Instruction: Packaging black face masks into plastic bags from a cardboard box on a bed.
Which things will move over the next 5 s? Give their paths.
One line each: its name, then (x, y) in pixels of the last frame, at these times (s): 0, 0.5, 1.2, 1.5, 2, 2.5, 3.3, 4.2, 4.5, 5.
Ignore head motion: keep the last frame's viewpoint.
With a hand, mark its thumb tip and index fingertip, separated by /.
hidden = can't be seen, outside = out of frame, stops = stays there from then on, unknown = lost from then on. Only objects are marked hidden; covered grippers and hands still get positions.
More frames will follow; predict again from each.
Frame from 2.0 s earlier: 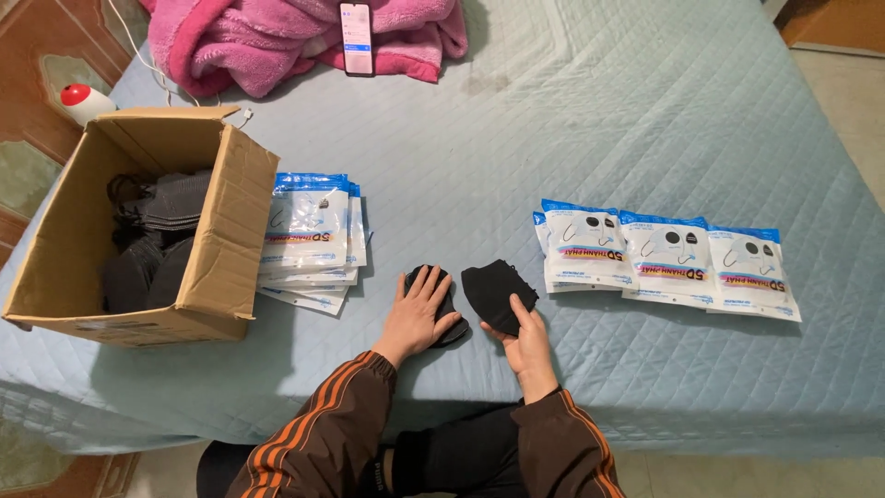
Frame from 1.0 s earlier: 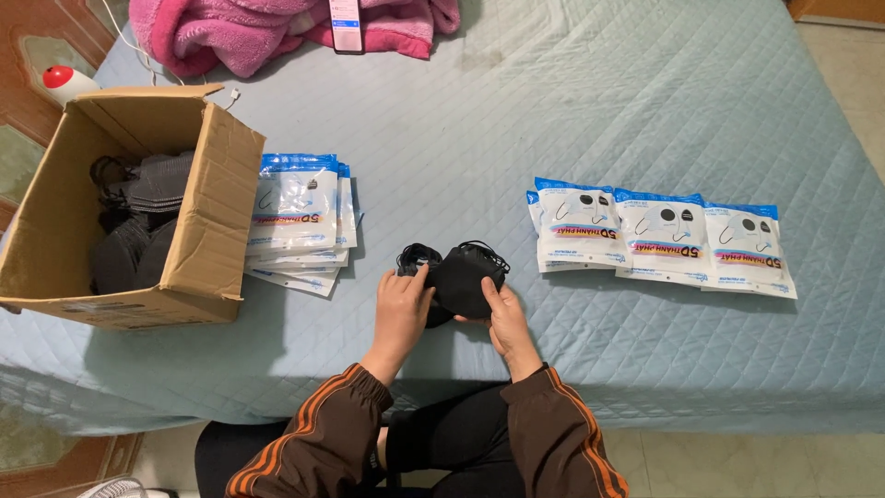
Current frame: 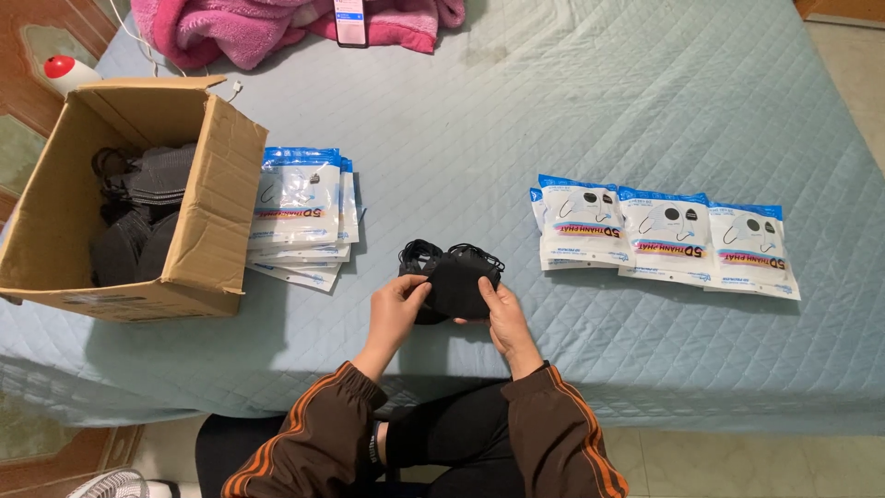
bunch of folded black face masks: (469, 281) (497, 273) (494, 274) (492, 274) (491, 274) (482, 275) (476, 276) (497, 271) stops
black face mask: (452, 288) (426, 270) (425, 293) (423, 292) hidden hidden hidden hidden hidden hidden
black face mask: hidden hidden hidden hidden hidden hidden hidden (418, 241) (425, 281) (425, 289)
left hand: (428, 288)/(427, 282) (393, 278)/(395, 268) (392, 299)/(389, 283) (396, 294)/(380, 275) (450, 287)/(439, 254) (446, 283)/(437, 252) (434, 283)/(426, 258) (384, 261)/(386, 249) (393, 291)/(394, 279) (389, 298)/(390, 283)
right hand: (481, 279)/(468, 275) (521, 269)/(513, 268) (520, 270)/(512, 268) (519, 269)/(512, 268) (517, 270)/(511, 268) (519, 269)/(501, 261) (502, 272)/(488, 265) (526, 268)/(519, 265) stops

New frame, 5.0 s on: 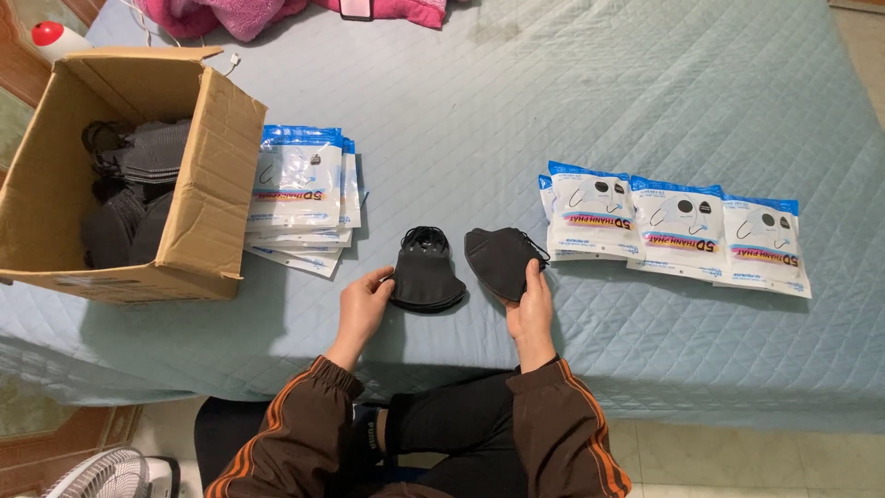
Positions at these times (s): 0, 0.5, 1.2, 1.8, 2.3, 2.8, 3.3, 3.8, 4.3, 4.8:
bunch of folded black face masks: (501, 261) (497, 263) (492, 262) (478, 268) (474, 269) (497, 264) (504, 261) (496, 263) (491, 263) (483, 266)
black face mask: hidden hidden hidden hidden (459, 272) (443, 259) (425, 274) (425, 279) hidden hidden
left hand: (390, 287)/(391, 271) (395, 286)/(383, 269) (448, 280)/(435, 245) (434, 270)/(429, 248) (438, 281)/(431, 263) (408, 261)/(410, 248) (391, 283)/(392, 269) (393, 282)/(384, 267) (449, 296)/(439, 261) (439, 282)/(433, 251)
right hand: (536, 259)/(528, 254) (532, 259)/(524, 252) (525, 258)/(512, 251) (506, 262)/(495, 259) (495, 262)/(486, 265) (517, 261)/(507, 258) (534, 259)/(531, 256) (528, 259)/(520, 254) (522, 261)/(513, 256) (513, 262)/(503, 255)

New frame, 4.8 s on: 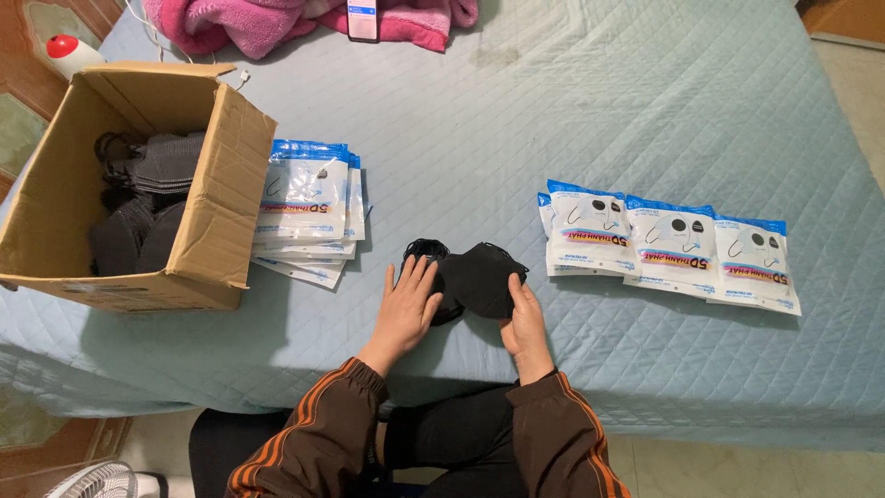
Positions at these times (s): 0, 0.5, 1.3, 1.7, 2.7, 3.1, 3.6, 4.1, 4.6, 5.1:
bunch of folded black face masks: (484, 279) (480, 282) (486, 286) (502, 279) (474, 284) (471, 286) (468, 285) (496, 275) (493, 271) (480, 276)
black face mask: hidden hidden (459, 287) (431, 270) (430, 288) hidden hidden hidden hidden hidden
black face mask: hidden hidden hidden hidden hidden hidden (458, 289) (428, 260) (427, 287) (425, 290)
left hand: (441, 294)/(436, 263) (436, 282)/(436, 267) (422, 282)/(427, 274) (396, 277)/(400, 267) (421, 290)/(416, 267) (434, 292)/(423, 267) (428, 291)/(429, 284) (394, 274)/(395, 260) (393, 298)/(394, 281) (402, 289)/(397, 272)
right hand: (514, 276)/(504, 269) (509, 275)/(499, 269) (505, 271)/(496, 268) (531, 273)/(524, 268) (507, 274)/(493, 264) (496, 276)/(479, 279) (491, 277)/(479, 280) (526, 274)/(520, 269) (523, 274)/(518, 267) (503, 279)/(499, 276)

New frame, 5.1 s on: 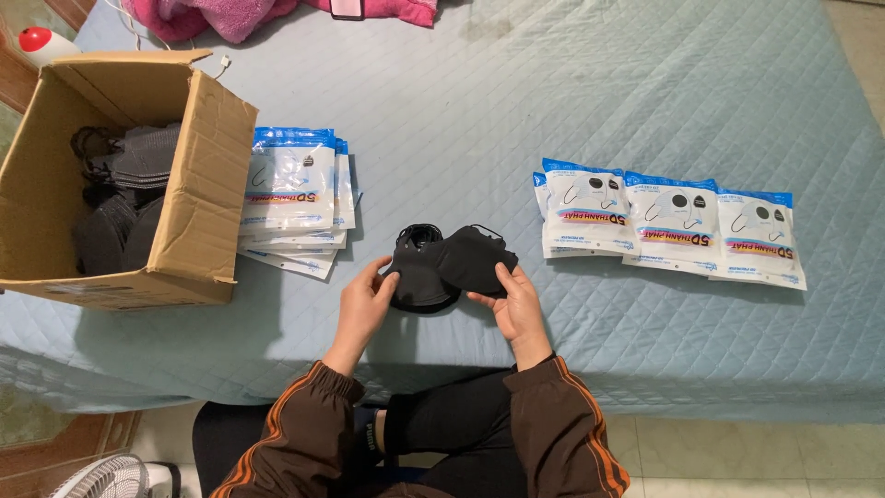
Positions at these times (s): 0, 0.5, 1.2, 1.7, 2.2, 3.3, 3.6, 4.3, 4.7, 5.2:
stack of black face masks: (420, 274) (420, 274) (420, 274) (420, 274) (425, 285) (471, 299) (469, 312) (478, 347) (404, 331) (277, 319)
bunch of folded black face masks: (474, 261) (465, 270) (490, 261) (443, 270) hidden hidden hidden hidden hidden hidden
black face mask: hidden (451, 274) (418, 278) hidden hidden hidden hidden hidden hidden hidden
left hand: (395, 277)/(389, 260) (417, 278)/(413, 266) (382, 285)/(375, 269) (410, 269)/(413, 251) (404, 280)/(386, 267) (439, 303)/(400, 253) (413, 285)/(383, 253) (439, 335)/(441, 296) (383, 314)/(382, 299) (351, 296)/(337, 271)
right hand: (499, 264)/(494, 260) (483, 271)/(480, 262) (510, 262)/(508, 253) (487, 271)/(471, 260) (453, 288)/(459, 268) (444, 305)/(446, 281) (447, 299)/(452, 300) (448, 320)/(447, 313) (463, 289)/(461, 268) (446, 302)/(460, 269)

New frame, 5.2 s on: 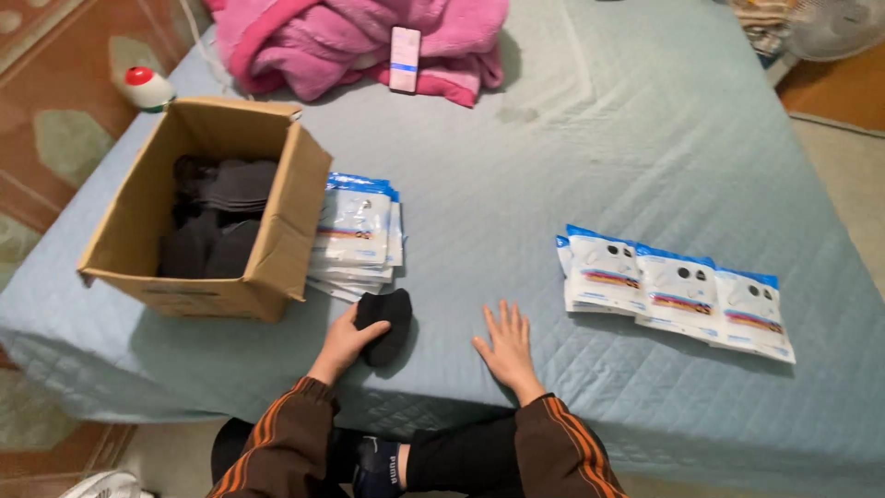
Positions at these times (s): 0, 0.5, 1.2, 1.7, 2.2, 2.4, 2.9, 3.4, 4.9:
stack of black face masks: (384, 325) (377, 330) (370, 331) (374, 335) (375, 350) (375, 356) (391, 396) (407, 414) (427, 419)
white and blue plastic mask bag: (353, 221) (353, 221) (350, 230) (447, 274) (464, 326) (463, 327) (456, 333) (455, 333) (459, 345)
left hand: (394, 327)/(378, 305) (390, 330)/(378, 311) (386, 330)/(374, 308) (385, 330)/(373, 308) (379, 346)/(366, 316) (378, 351)/(368, 324) (390, 385)/(386, 359) (403, 403)/(400, 351) (416, 409)/(419, 363)
right hand: (474, 339)/(485, 309) (447, 295)/(449, 275) (365, 260)/(358, 259) (465, 306)/(464, 303) (472, 369)/(469, 340) (470, 372)/(465, 341) (459, 374)/(457, 349) (461, 382)/(458, 358) (464, 387)/(458, 364)

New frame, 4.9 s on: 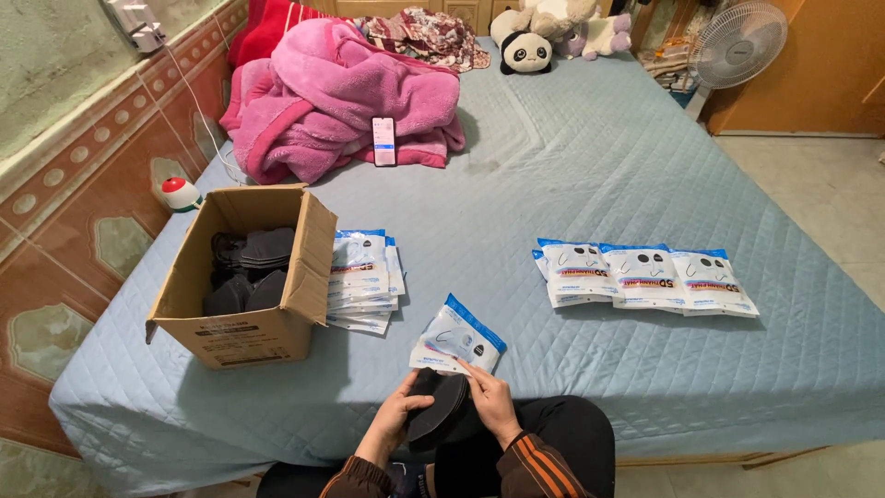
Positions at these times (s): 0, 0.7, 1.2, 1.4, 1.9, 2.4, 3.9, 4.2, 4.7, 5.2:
white and blue plastic mask bag: (458, 342) (453, 347) (452, 355) (450, 361) (446, 358) (451, 354) (450, 354) (458, 365) (429, 396) (474, 373)
left hand: (428, 403)/(427, 368) (425, 402)/(429, 376) (430, 385)/(437, 377) (430, 393)/(441, 384) (438, 395)/(439, 380) (438, 379)/(439, 374) (427, 376)/(429, 379) (459, 400)/(457, 396) (402, 364)/(405, 383) (400, 346)/(412, 364)
right hand: (468, 380)/(460, 360) (459, 385)/(453, 363) (457, 387)/(448, 368) (465, 384)/(456, 365) (459, 388)/(450, 367) (455, 388)/(447, 368) (487, 370)/(499, 353) (486, 374)/(477, 370) (458, 394)/(452, 399) (509, 374)/(502, 383)

